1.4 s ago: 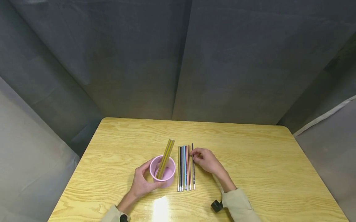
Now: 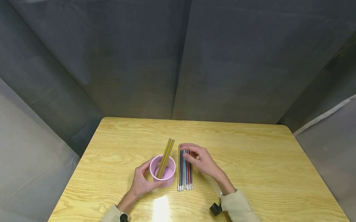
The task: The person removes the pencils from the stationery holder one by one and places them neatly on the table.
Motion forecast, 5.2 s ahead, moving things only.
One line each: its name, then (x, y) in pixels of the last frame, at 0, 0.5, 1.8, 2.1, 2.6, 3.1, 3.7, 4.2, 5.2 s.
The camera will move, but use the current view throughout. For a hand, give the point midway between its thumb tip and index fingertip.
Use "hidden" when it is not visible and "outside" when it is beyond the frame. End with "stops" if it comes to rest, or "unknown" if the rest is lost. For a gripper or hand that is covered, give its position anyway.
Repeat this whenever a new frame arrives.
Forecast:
yellow pencil: (167, 159) (167, 159) (170, 160) (171, 158) (174, 157) (177, 154) (182, 149) (188, 151) (194, 156)
right hand: (187, 151) (179, 157) (176, 158) (177, 158) (179, 155) (184, 150) (190, 144) (195, 142) (197, 147)

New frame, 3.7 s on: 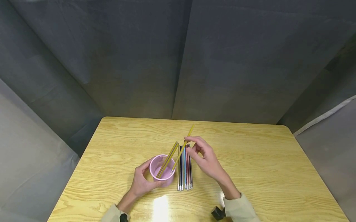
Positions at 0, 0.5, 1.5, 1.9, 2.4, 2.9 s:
yellow pencil: (182, 149) (188, 150) (194, 156) (195, 161) (195, 163) (194, 165)
right hand: (191, 144) (195, 142) (197, 147) (198, 151) (197, 154) (197, 154)

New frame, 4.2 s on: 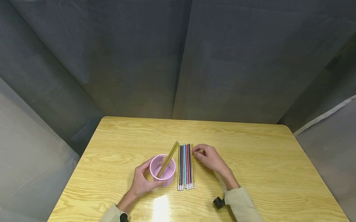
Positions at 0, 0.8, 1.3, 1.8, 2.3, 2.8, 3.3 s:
yellow pencil: (169, 160) (169, 160) (169, 160) (170, 160) (174, 156) (183, 149) (184, 150)

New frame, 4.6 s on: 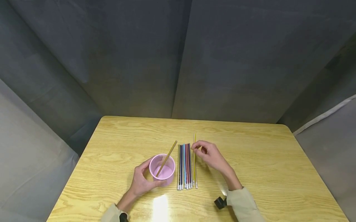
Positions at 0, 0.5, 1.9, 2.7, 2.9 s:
yellow pencil: hidden (194, 164) (194, 174) stops

